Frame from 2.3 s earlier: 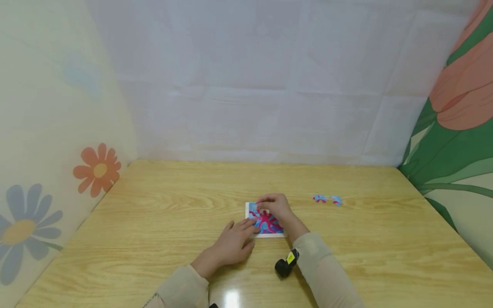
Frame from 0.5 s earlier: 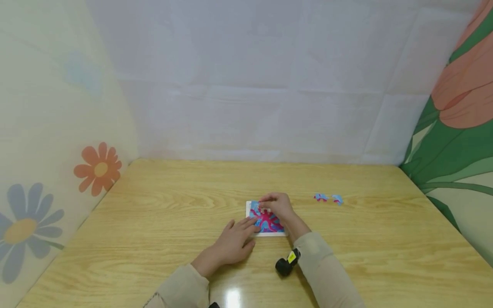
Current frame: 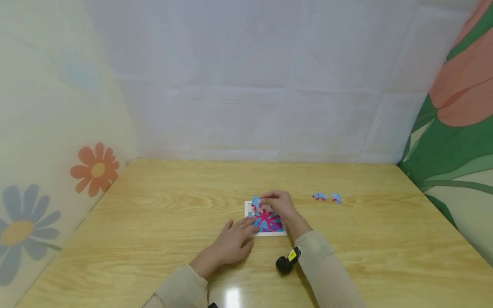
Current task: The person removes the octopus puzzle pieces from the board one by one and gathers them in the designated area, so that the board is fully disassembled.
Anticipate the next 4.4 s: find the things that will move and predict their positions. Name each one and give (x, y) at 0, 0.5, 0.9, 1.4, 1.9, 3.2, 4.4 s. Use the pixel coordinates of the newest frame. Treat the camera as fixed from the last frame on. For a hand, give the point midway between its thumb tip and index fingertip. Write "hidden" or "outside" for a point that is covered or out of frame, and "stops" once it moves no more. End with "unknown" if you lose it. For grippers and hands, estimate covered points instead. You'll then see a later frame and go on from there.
light blue corner puzzle piece: (257, 202) (260, 197) (269, 194) (289, 190) (298, 192) (300, 195) hidden
right hand: (245, 198) (248, 192) (258, 188) (277, 185) (286, 186) (287, 189) (270, 199)

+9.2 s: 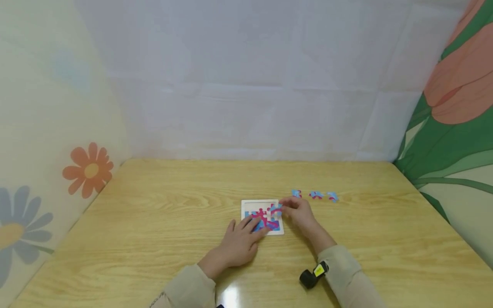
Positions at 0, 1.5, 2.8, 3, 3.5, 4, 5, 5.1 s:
blue puzzle piece with pink tentacle stripe: (276, 209) (327, 201) (339, 208) (338, 209) stops
right hand: (264, 205) (314, 195) (326, 202) (325, 203) (324, 203) (324, 203) (321, 193) (315, 192)

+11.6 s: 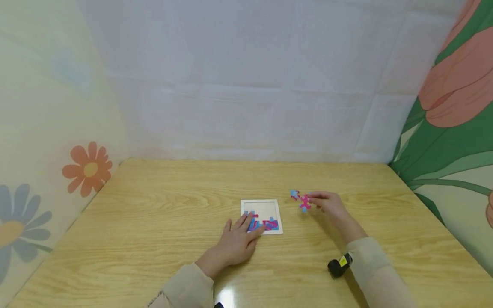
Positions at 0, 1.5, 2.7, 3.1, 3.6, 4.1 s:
magenta octopus body puzzle piece: (305, 203) (318, 205) stops
right hand: (292, 197) (305, 199) (305, 201) (305, 201) (306, 199) (304, 196)

